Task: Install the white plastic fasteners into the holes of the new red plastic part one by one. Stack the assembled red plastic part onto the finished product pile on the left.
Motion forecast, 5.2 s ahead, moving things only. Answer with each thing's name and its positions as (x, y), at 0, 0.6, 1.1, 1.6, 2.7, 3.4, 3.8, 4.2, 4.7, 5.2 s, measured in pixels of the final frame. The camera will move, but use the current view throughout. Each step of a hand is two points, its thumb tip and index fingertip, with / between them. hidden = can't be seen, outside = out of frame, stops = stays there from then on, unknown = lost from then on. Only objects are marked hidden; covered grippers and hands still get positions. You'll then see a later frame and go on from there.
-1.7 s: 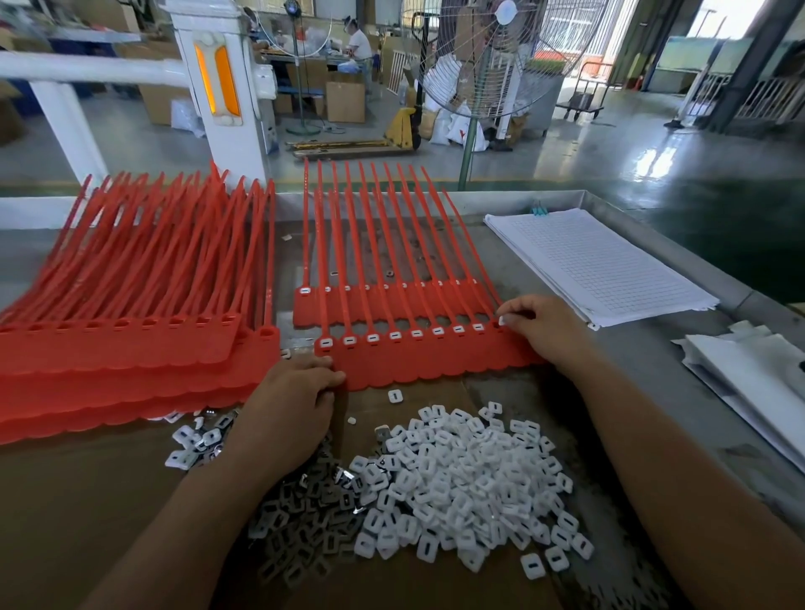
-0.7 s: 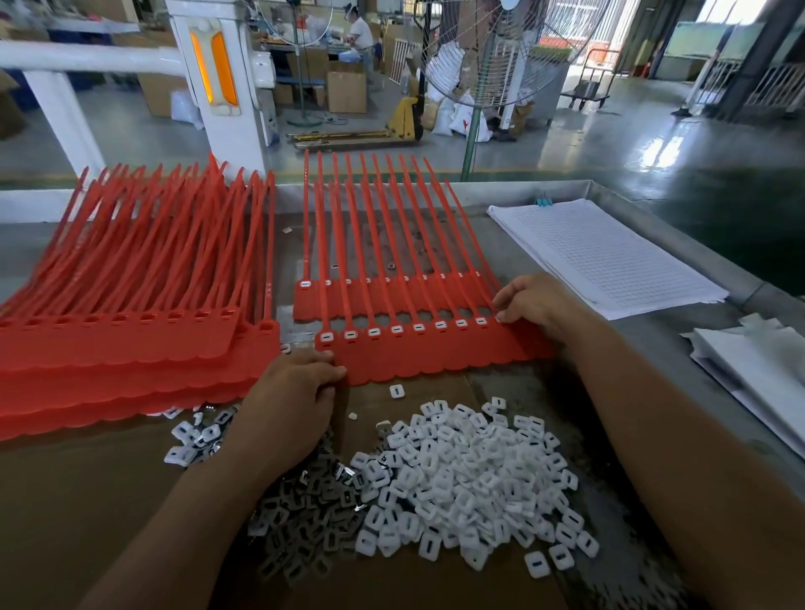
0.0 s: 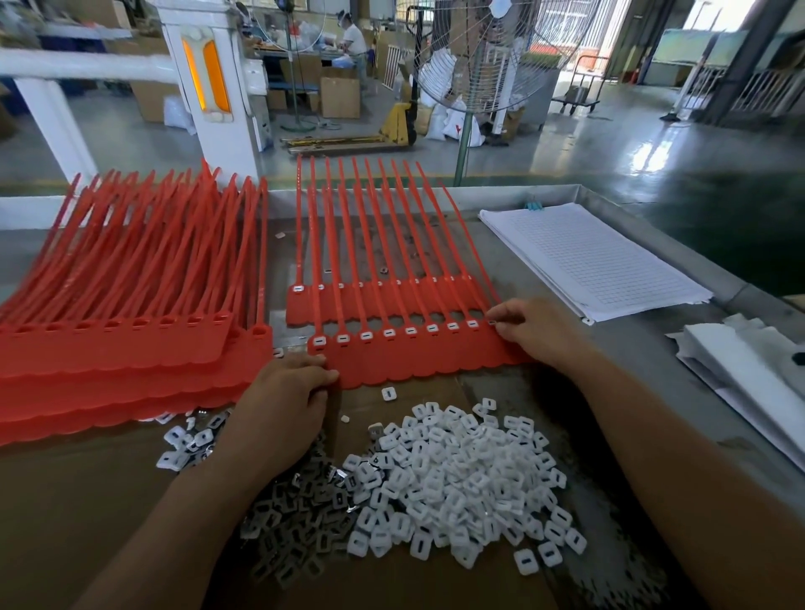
red plastic seal strip: (407, 337) (407, 337) (407, 337) (407, 337) (407, 337) (407, 337) (407, 337) (411, 340) (410, 329) (391, 291)
white plastic fastener: (491, 321) (491, 321) (491, 321) (491, 321) (491, 321) (491, 321) (491, 321) (490, 322) (492, 307) (468, 273)
white plastic fastener: hidden (521, 423) (514, 411) (524, 328) (507, 318) (509, 319) (510, 320) (509, 316) (514, 301) (490, 270)
left hand: (319, 376)/(337, 354) (320, 377)/(338, 354) (320, 375)/(337, 351) (316, 375)/(336, 350) (318, 376)/(335, 351) (320, 377)/(337, 352) (323, 375)/(339, 354) (331, 373)/(319, 337) (315, 356)/(325, 329) (283, 322)/(288, 298)
right hand: (494, 324)/(484, 312) (514, 431)/(519, 415) (506, 416)/(506, 409) (518, 330)/(514, 324) (505, 319)/(499, 309) (505, 321)/(505, 309) (506, 332)/(515, 318) (511, 352)/(513, 341) (515, 341)/(519, 324) (485, 308)/(493, 294)

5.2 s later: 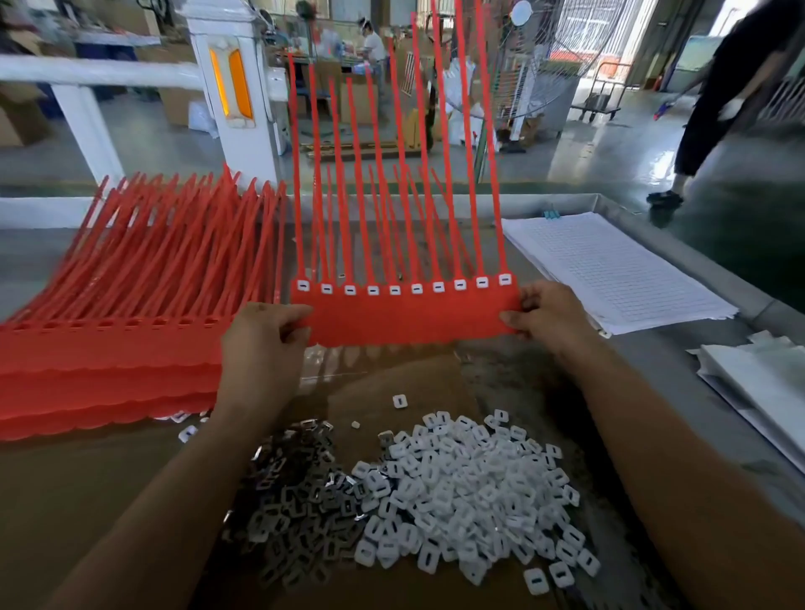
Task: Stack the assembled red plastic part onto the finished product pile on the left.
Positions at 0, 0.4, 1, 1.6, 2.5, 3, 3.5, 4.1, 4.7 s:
red plastic seal strip: (128, 332) (128, 332) (128, 332) (114, 335) (254, 318) (307, 316) (399, 321) (408, 349) (404, 352)
white plastic fastener: (482, 282) (470, 298) stops
white plastic fastener: (504, 279) (488, 296) stops
left hand: (297, 326)/(302, 302) (303, 341)/(317, 339) (260, 357)/(264, 346) (211, 327)/(228, 330) (353, 355)/(358, 351) (317, 331)/(327, 336) (304, 352)/(311, 328) (324, 366)/(313, 339) (326, 375)/(329, 355)
right hand: (499, 317)/(507, 303) (492, 311)/(502, 302) (504, 315)/(503, 314) (505, 316)/(505, 314) (376, 328)/(377, 337) (406, 316)/(414, 292) (518, 320)/(514, 297) (518, 342)/(518, 326) (407, 361)/(396, 358)

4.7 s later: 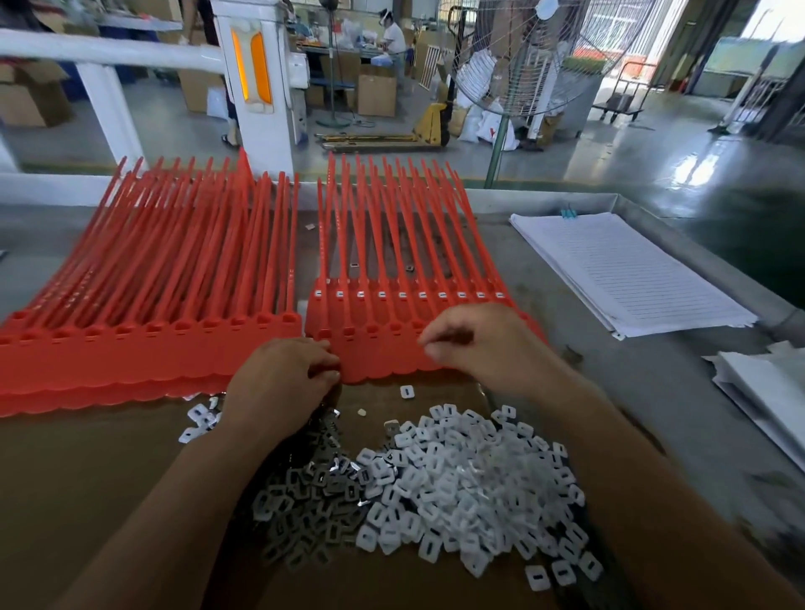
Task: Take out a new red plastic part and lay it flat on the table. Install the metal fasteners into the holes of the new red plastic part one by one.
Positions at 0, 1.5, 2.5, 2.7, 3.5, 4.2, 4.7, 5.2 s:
small metal fastener: hidden (352, 437) (357, 340) (330, 331) (325, 339) stops
small metal fastener: hidden hidden hidden hidden hidden hidden (362, 446) (349, 416)
left hand: (337, 359)/(341, 340) (337, 361)/(343, 344) (346, 358)/(348, 356) stops
right hand: (419, 349)/(408, 344) (341, 435)/(344, 426) (355, 341)/(354, 346) (325, 326)/(334, 331) (325, 332)/(320, 336) (339, 354)/(335, 354) (357, 448)/(347, 433) (348, 414)/(353, 413)

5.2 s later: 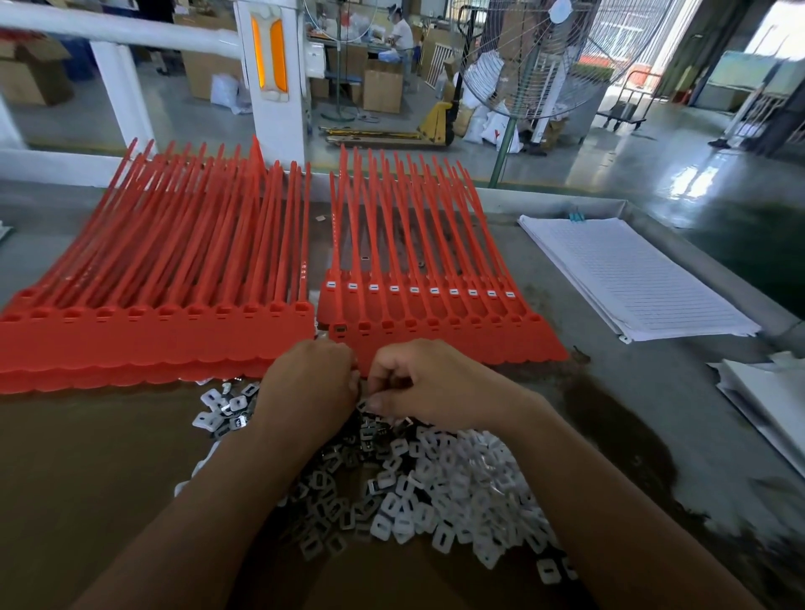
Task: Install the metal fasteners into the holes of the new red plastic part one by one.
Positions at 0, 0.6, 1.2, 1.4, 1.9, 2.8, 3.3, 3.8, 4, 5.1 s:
small metal fastener: (364, 405) (382, 320) (363, 326) stops
small metal fastener: hidden hidden hidden hidden hidden hidden (364, 420) (368, 399) (370, 398) (374, 401)
right hand: (362, 403)/(368, 401) (383, 319)/(373, 319) (362, 321)/(354, 325) (366, 320)/(354, 327) (359, 322)/(357, 323) (362, 382)/(355, 370) (364, 426)/(359, 415) (374, 396)/(356, 391) (377, 399)/(355, 392) (367, 405)/(374, 400)

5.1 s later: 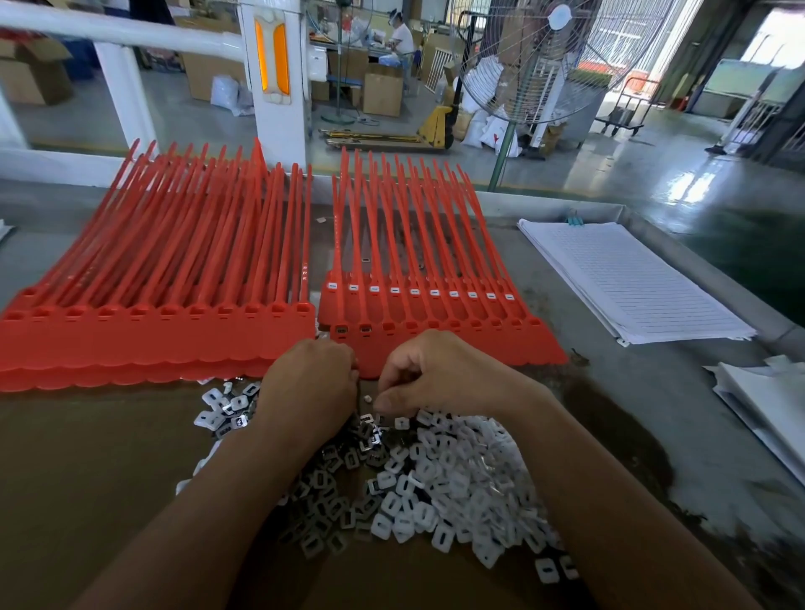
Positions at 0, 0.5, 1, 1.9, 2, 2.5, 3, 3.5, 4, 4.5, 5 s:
small metal fastener: (375, 402) (388, 321) (386, 327) stops
small metal fastener: hidden hidden hidden hidden hidden hidden hidden (380, 415) (379, 413) (383, 420) (414, 346)
left hand: (357, 354)/(353, 351) (351, 352)/(353, 360) (349, 355)/(348, 368) (351, 351)/(354, 365) (354, 352)/(355, 362) (358, 353)/(354, 352) (361, 351)/(357, 349) (359, 350)/(352, 357) (360, 351)/(358, 351) (359, 352)/(356, 352) (358, 352)/(357, 357)
right hand: (368, 406)/(375, 401) (388, 320)/(379, 320) (387, 320)/(376, 320) (388, 331)/(379, 324) (383, 350)/(377, 343) (365, 441)/(350, 418) (376, 416)/(373, 411) (385, 414)/(361, 408) (376, 407)/(371, 410) (384, 421)/(379, 415) (412, 345)/(410, 341)

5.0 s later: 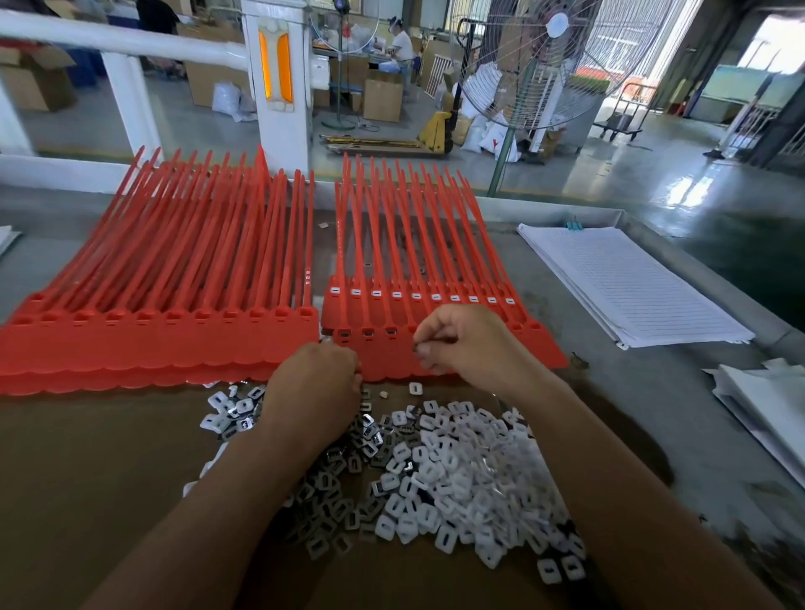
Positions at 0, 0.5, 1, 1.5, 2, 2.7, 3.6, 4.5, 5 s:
small metal fastener: (416, 348) (411, 328) stops
small metal fastener: hidden hidden hidden hidden hidden (381, 425) (432, 324) stops
left hand: (361, 354)/(359, 359) (354, 352)/(355, 366) (356, 354)/(356, 364) (353, 352)/(356, 363) (361, 353)/(359, 353) (361, 355)/(357, 359) (355, 354)/(359, 356) (356, 352)/(356, 361) (346, 361)/(357, 362)
right hand: (414, 347)/(413, 343) (411, 324)/(404, 331) (409, 330)/(405, 327) (410, 338)/(406, 327) (375, 432)/(362, 414) (378, 421)/(375, 411) (435, 318)/(429, 330) (427, 325)/(422, 319) (357, 383)/(358, 378)

